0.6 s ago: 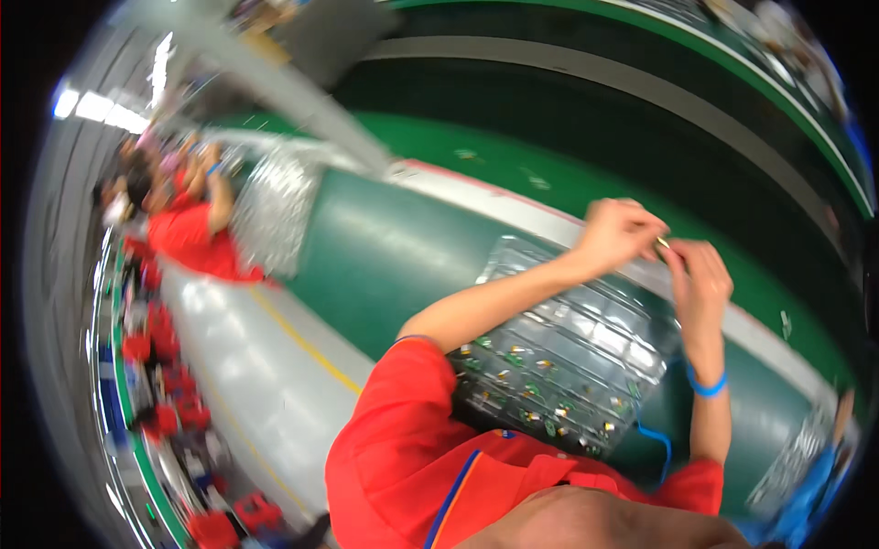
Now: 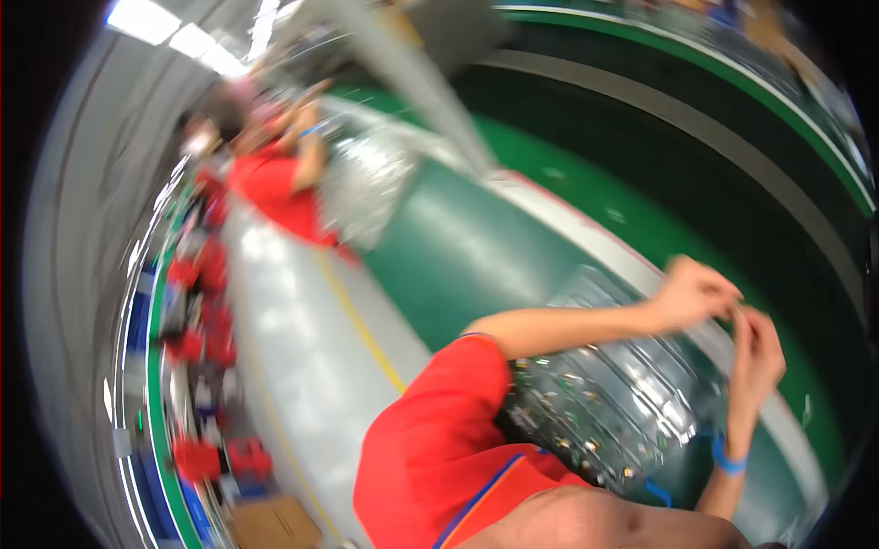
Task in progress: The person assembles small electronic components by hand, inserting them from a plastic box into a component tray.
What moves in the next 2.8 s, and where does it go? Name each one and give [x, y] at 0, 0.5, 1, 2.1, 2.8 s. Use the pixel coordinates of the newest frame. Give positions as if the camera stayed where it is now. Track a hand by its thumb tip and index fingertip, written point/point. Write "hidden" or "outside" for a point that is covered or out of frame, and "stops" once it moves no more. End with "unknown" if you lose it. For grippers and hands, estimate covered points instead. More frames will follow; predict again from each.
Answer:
small green circuit board with metal connector: [738, 305] [727, 287] [721, 301] [722, 295] [648, 194]
left hand: [722, 296]/[726, 291] [713, 289]/[720, 281] [709, 304]/[720, 295] [711, 291]/[717, 279] [649, 205]/[648, 186]
right hand: [736, 313]/[734, 309] [733, 302]/[733, 300] [725, 315]/[729, 312] [720, 309]/[730, 296] [728, 372]/[734, 363]

